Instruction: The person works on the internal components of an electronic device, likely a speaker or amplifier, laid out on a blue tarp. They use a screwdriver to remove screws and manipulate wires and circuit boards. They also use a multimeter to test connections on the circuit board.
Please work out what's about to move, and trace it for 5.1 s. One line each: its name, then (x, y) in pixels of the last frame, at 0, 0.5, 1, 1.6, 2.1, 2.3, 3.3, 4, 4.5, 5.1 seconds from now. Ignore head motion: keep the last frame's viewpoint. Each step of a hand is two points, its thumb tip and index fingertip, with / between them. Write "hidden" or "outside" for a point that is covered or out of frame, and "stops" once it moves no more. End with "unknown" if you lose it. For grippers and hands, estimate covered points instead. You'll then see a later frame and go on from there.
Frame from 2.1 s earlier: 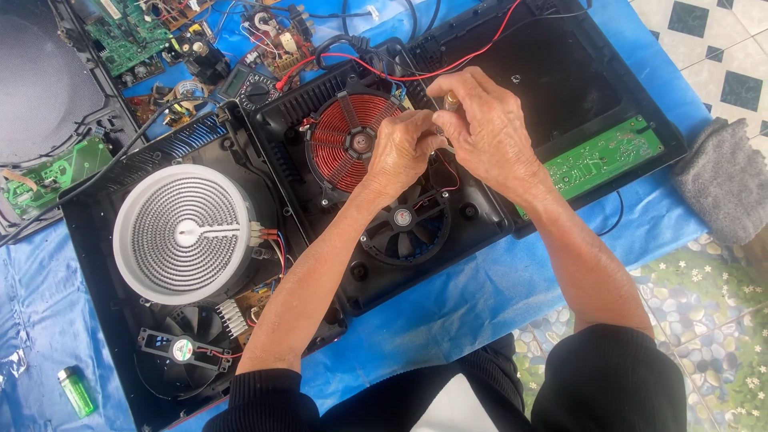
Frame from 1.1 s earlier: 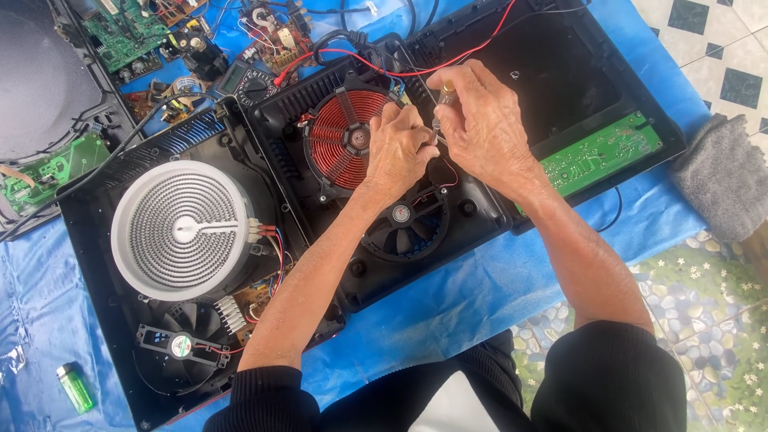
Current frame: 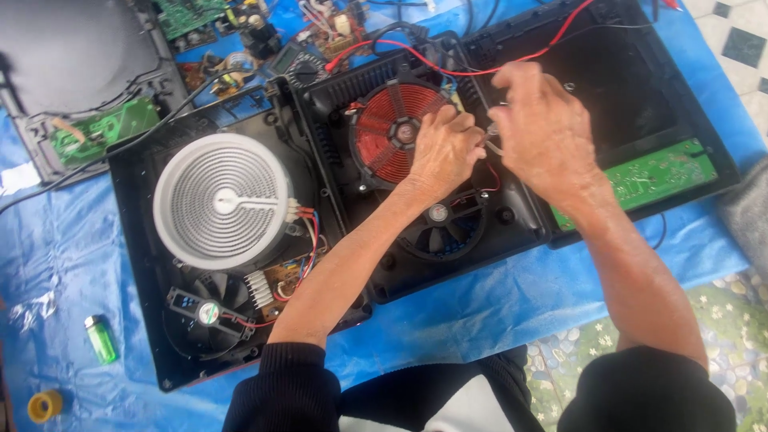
clear-handled tester screwdriver: (493, 127) (484, 124) (486, 125) (486, 123) (483, 125) (491, 130) (493, 135) (494, 137) (482, 134) (596, 107)
right hand: (500, 111)/(507, 77) (492, 114)/(487, 96) (492, 118)/(487, 89) (506, 114)/(480, 83) (488, 126)/(474, 89) (489, 97)/(509, 85) (505, 114)/(505, 107) (496, 107)/(512, 107) (482, 121)/(481, 119) (625, 78)/(635, 63)

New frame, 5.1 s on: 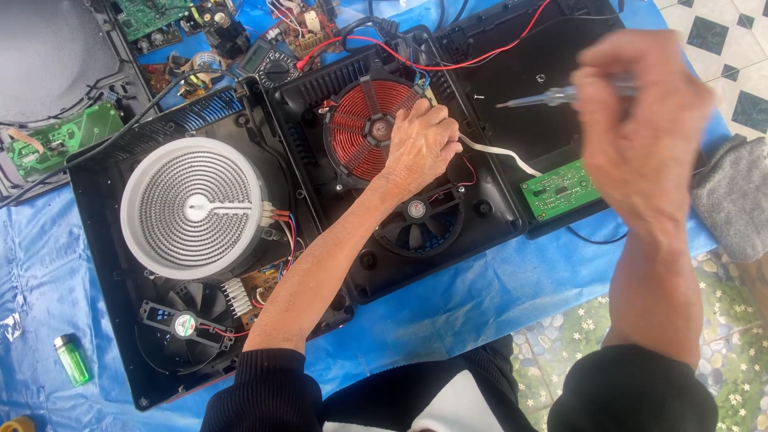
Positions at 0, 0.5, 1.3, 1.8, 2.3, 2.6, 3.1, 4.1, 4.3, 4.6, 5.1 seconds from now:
clear-handled tester screwdriver: (564, 95) (643, 131) (637, 149) (404, 180) (353, 178) (352, 180) (328, 172) (316, 147) (329, 151) stops
left hand: (456, 144)/(447, 144) (480, 125)/(465, 126) (441, 110)/(442, 110) (335, 191)/(340, 183) (332, 190)/(337, 185) (332, 189)/(337, 186) (348, 184)/(342, 174) (337, 171)/(323, 189) (340, 171)/(327, 187) (344, 174)/(340, 176) (343, 174)/(338, 176)
right hand: (591, 65)/(599, 50) (679, 108)/(694, 106) (664, 132)/(721, 114) (408, 181)/(412, 164) (357, 178)/(355, 160) (358, 181)/(357, 162) (320, 161)/(315, 156) (289, 153)/(299, 126) (316, 164)/(329, 145) (323, 157)/(331, 145) (316, 152)/(347, 145)

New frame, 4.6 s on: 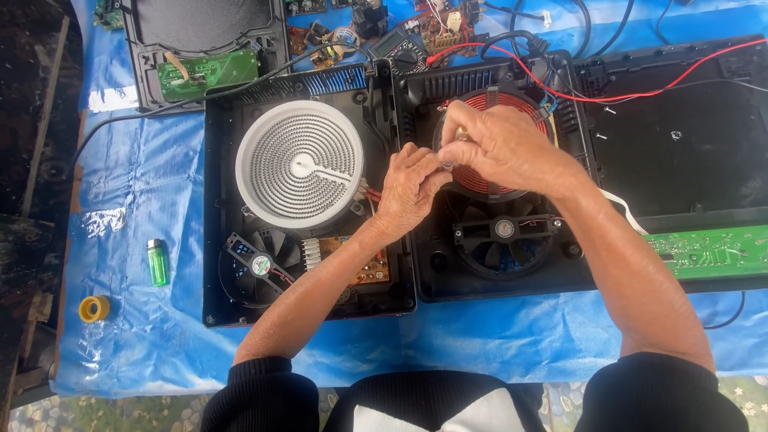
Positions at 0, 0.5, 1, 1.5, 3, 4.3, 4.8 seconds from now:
clear-handled tester screwdriver: (457, 142) (451, 142) hidden hidden (434, 136) hidden hidden
left hand: (454, 172)/(448, 172) (453, 171)/(446, 171) (448, 166)/(442, 164) (454, 172)/(445, 164) (452, 168)/(444, 168) (446, 182)/(430, 183) (437, 176)/(428, 183)
right hand: (441, 150)/(451, 140) (437, 143)/(467, 144) (422, 134)/(422, 129) (416, 107)/(458, 146) (418, 147)/(439, 133) (440, 151)/(466, 141) (431, 160)/(458, 147)

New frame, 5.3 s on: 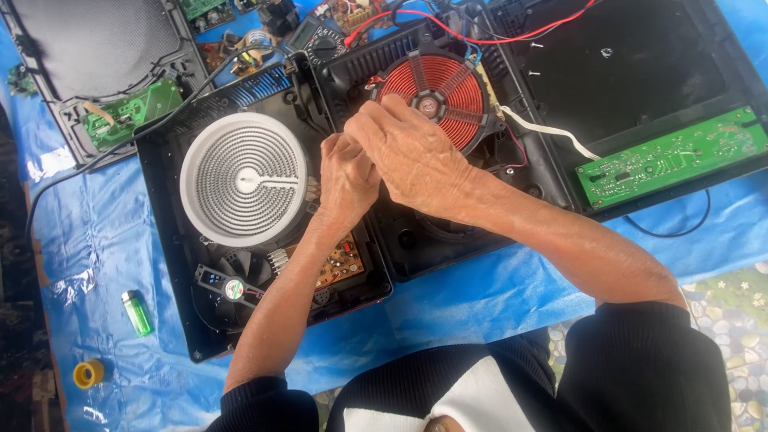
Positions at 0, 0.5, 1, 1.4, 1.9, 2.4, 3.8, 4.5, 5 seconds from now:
clear-handled tester screwdriver: hidden (372, 141) (372, 156) (373, 168) hidden hidden hidden hidden (355, 141)
left hand: (379, 159)/(373, 168) (386, 158)/(376, 164) (388, 160)/(376, 159) (393, 181)/(379, 167) (382, 174)/(375, 169) (380, 172)/(369, 177) (375, 161)/(368, 159) (381, 161)/(371, 173) (373, 161)/(373, 160)
right hand: (374, 158)/(364, 138) (369, 152)/(354, 125) (362, 145)/(368, 129) (358, 138)/(368, 123) (356, 140)/(367, 125) (350, 145)/(364, 133) (336, 123)/(340, 130) (348, 124)/(375, 124) (342, 152)/(355, 126)

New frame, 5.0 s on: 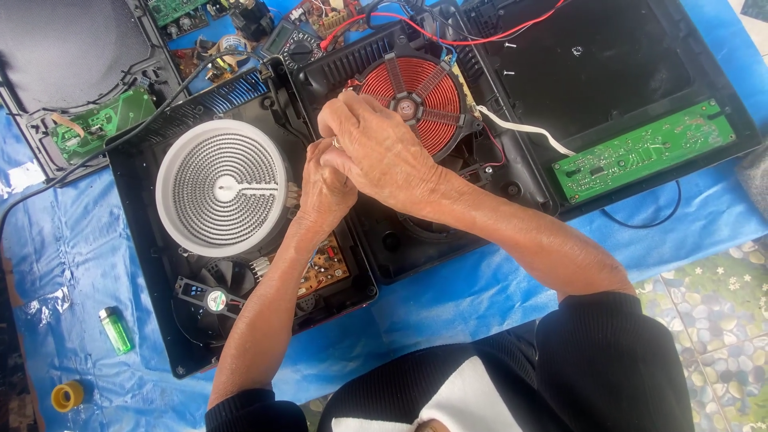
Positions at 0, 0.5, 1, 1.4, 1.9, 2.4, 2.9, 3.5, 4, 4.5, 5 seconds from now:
clear-handled tester screwdriver: (336, 143) (330, 141) (325, 147) (328, 149) (445, 124) (598, 92) (653, 99) (653, 92) (544, 109) (491, 127) (509, 120)
left hand: (356, 162)/(356, 162) (373, 161)/(359, 155) (357, 154)/(344, 145) (361, 168)/(348, 154) (354, 163)/(350, 170) (379, 147)/(369, 148) (518, 71)/(514, 72) (487, 86)/(488, 72) (376, 196)/(377, 172) (380, 196)/(374, 181) (372, 196)/(367, 189)
right hand: (324, 154)/(335, 128) (323, 152)/(315, 122) (322, 153)/(324, 135) (321, 150)/(334, 141) (348, 144)/(343, 135) (642, 63)/(643, 59) (710, 86)/(697, 86) (723, 82)/(707, 76) (575, 101)/(593, 88) (504, 129)/(514, 124) (527, 118)/(533, 114)

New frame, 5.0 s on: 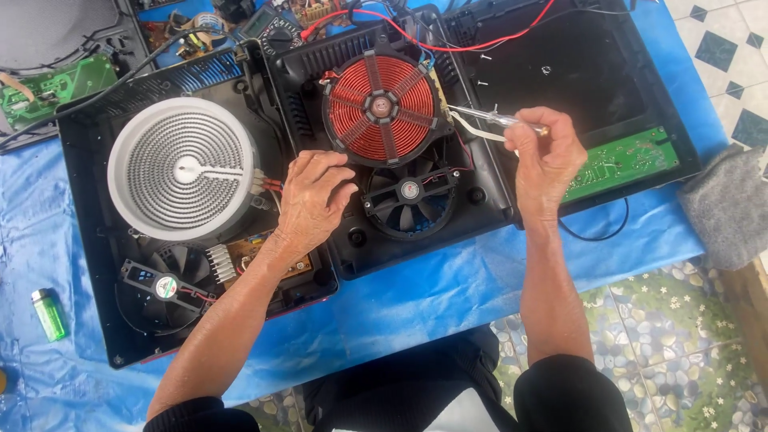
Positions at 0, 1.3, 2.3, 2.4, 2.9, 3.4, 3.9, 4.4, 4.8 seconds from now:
clear-handled tester screwdriver: (498, 119) (478, 122) (491, 99) (495, 98) (494, 109) (493, 106) (481, 127) (408, 140) (370, 136)
round copper induction coil: (380, 108) (380, 108) (359, 32) (350, 18) (339, 14) (339, 12) (340, 21) stops
left hand: (359, 182)/(354, 175) (354, 180)/(348, 134) (327, 18)/(298, 27) (311, 2)/(288, 8) outside/(280, 3) (279, 11)/(266, 11) (338, 120)/(338, 122) (324, 135)/(332, 134) (321, 137)/(331, 143)
right hand: (515, 119)/(521, 115) (518, 126)/(512, 121) (528, 119)/(532, 105) (534, 120)/(537, 106) (530, 126)/(535, 110) (521, 119)/(528, 105) (506, 121)/(512, 114) (416, 141)/(413, 128) (374, 136)/(370, 125)

